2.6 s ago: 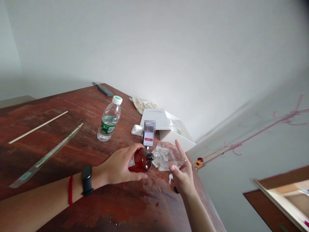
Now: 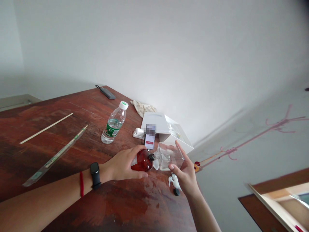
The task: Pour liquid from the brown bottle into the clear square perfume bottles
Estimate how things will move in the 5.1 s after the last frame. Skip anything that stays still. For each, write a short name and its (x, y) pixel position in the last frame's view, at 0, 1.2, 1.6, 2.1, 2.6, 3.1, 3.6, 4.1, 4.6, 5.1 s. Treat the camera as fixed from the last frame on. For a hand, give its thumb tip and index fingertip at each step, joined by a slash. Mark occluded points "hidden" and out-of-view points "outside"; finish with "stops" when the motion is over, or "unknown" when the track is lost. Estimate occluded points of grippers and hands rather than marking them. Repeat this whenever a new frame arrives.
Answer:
right hand: (168, 163)/(174, 142) (168, 162)/(173, 139) (168, 162)/(174, 138) (167, 162)/(173, 138) (167, 162)/(173, 138) (168, 162)/(173, 137) (167, 162)/(173, 137) (167, 162)/(171, 136) (167, 162)/(170, 134) (166, 160)/(169, 133)

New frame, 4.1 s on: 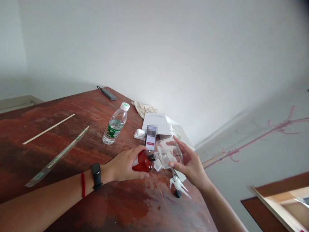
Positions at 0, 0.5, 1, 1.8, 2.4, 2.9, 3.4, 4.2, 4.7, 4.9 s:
brown bottle: (143, 162) (143, 162) (143, 161) (143, 161) (144, 162) (144, 161) (143, 161) (136, 158) stops
clear square perfume bottle: (169, 153) (168, 152) (168, 152) (168, 151) (170, 158) (167, 162) (164, 165) (155, 166) stops
left hand: (149, 178)/(147, 151) (149, 178)/(148, 151) (148, 178)/(148, 151) (149, 179)/(147, 150) (149, 178)/(148, 152) (149, 177)/(148, 151) (148, 176)/(147, 151) (145, 161)/(143, 145) (146, 162)/(144, 145) (146, 159)/(143, 145)
right hand: (169, 163)/(173, 137) (168, 163)/(171, 135) (167, 162)/(170, 134) (167, 161)/(168, 135) (170, 165)/(174, 145) unknown

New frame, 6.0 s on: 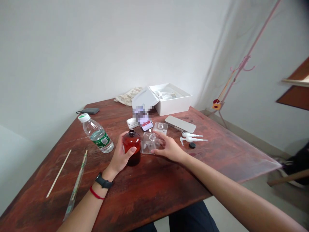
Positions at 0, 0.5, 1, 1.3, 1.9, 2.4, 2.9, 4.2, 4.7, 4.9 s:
right hand: (150, 153)/(151, 132) (151, 155)/(150, 132) (151, 155)/(150, 132) (151, 155)/(150, 132) (151, 154)/(150, 132) (162, 132)/(161, 133) (174, 122)/(176, 132) (172, 131)/(168, 136) (168, 127)/(167, 135) (166, 133)/(167, 130)

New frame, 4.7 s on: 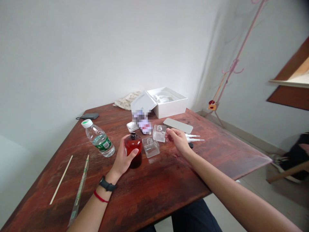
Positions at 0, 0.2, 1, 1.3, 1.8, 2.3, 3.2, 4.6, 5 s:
brown bottle: (134, 151) (134, 151) (134, 151) (134, 151) (134, 151) (134, 151) (134, 151) (153, 161) (160, 147)
left hand: (137, 148)/(132, 136) (138, 148)/(132, 136) (138, 148)/(132, 136) (138, 148)/(132, 136) (138, 148)/(132, 136) (138, 148)/(132, 136) (138, 148)/(132, 136) (138, 163)/(141, 140) (131, 144)/(134, 158)
right hand: (166, 129)/(166, 137) (164, 135)/(166, 132) (170, 149)/(166, 148) (171, 144)/(166, 144) (166, 137)/(165, 132) (171, 139)/(167, 135) (173, 141)/(171, 136) (156, 183)/(147, 149) (160, 159)/(159, 140)

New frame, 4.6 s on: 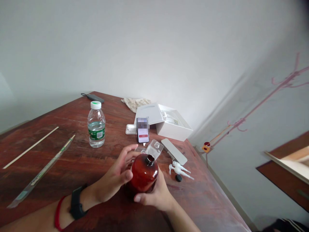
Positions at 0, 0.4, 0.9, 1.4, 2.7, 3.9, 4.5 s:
brown bottle: (143, 176) (153, 164) (158, 162) (157, 163) (157, 165) stops
clear square perfume bottle: (141, 152) (141, 152) (141, 152) (141, 152) (141, 152) (135, 160) (134, 160)
left hand: (130, 172)/(139, 147) (126, 146)/(122, 162) (127, 148)/(121, 153) (125, 153)/(121, 148) (122, 157)/(124, 143) (120, 157)/(120, 157) (128, 148)/(125, 147)
right hand: (136, 204)/(139, 160) (149, 177)/(154, 156) (154, 172)/(158, 153) (154, 172)/(157, 153) (155, 172)/(157, 155) (154, 171)/(155, 155) (153, 171)/(154, 155)

